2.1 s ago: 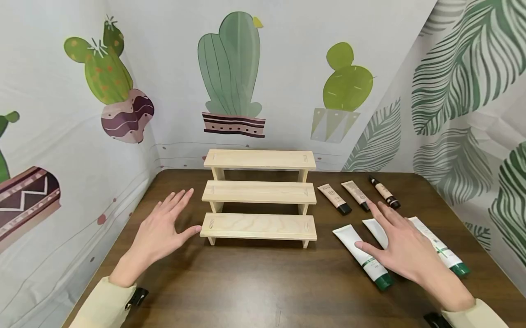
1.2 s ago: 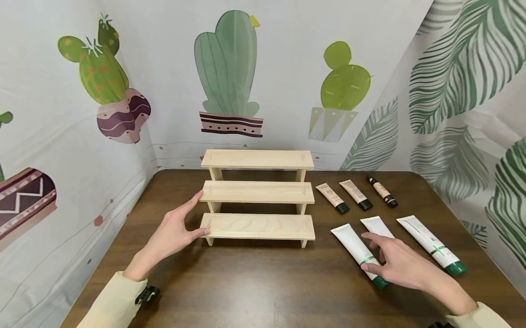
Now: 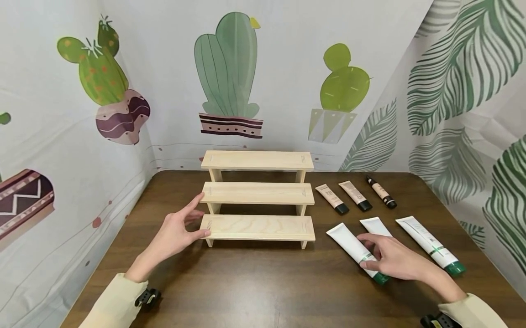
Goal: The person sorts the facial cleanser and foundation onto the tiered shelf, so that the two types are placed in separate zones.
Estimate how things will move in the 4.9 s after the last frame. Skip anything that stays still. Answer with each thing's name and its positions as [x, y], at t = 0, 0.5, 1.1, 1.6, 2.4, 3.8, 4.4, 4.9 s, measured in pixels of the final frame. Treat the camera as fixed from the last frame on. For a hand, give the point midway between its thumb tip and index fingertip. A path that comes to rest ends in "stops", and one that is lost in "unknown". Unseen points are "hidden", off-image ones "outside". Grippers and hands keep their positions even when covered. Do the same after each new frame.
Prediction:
white cleanser tube with green cap: [357, 252] [356, 253] [356, 255] [355, 254] [353, 235] [310, 165] [282, 144] [260, 131]
right hand: [359, 253] [359, 254] [361, 255] [361, 258] [358, 243] [310, 177] [281, 157] [260, 143]

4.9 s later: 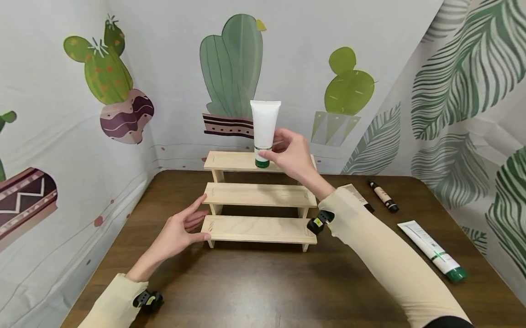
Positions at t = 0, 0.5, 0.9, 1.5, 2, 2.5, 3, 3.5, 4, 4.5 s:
white cleanser tube with green cap: [264, 133] [245, 130] [237, 130] [229, 132] stops
right hand: [264, 145] [246, 139] [237, 140] [230, 142] [228, 143] [229, 143] [229, 143] [238, 147] [270, 166] [318, 197]

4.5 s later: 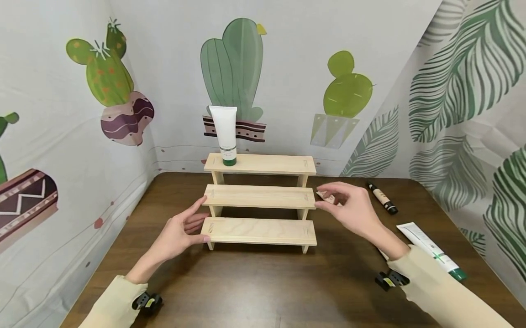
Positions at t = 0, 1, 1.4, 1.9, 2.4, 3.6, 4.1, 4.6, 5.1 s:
right hand: [318, 198] [377, 234] [391, 241] [394, 249] [393, 249] [396, 249] [393, 249] [391, 252] [390, 254]

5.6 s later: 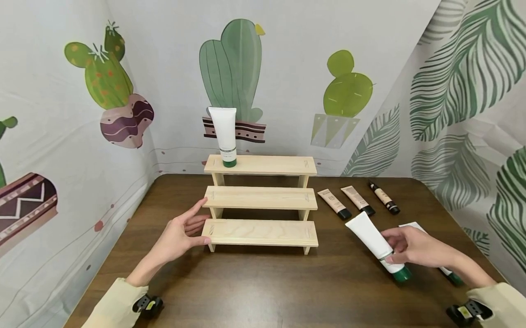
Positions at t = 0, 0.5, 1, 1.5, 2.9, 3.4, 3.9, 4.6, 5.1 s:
white cleanser tube with green cap: [377, 246] [364, 226] [350, 208] [336, 185] [275, 137] [261, 135] [259, 136] stops
right hand: [383, 248] [367, 232] [355, 216] [338, 194] [275, 147] [262, 144] stops

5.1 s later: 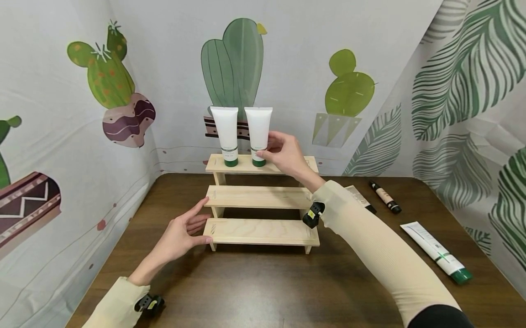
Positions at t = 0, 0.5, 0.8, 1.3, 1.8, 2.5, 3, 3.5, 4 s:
right hand: [259, 144] [265, 144] [283, 156] [335, 187] [386, 215] [429, 235] [440, 248] [439, 247] [432, 247]

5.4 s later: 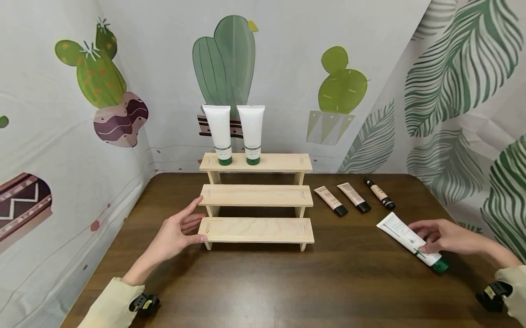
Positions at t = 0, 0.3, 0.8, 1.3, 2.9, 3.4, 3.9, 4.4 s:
white cleanser tube with green cap: [412, 241] [410, 240] [403, 238] hidden [365, 225] [356, 214] [339, 193] [324, 169]

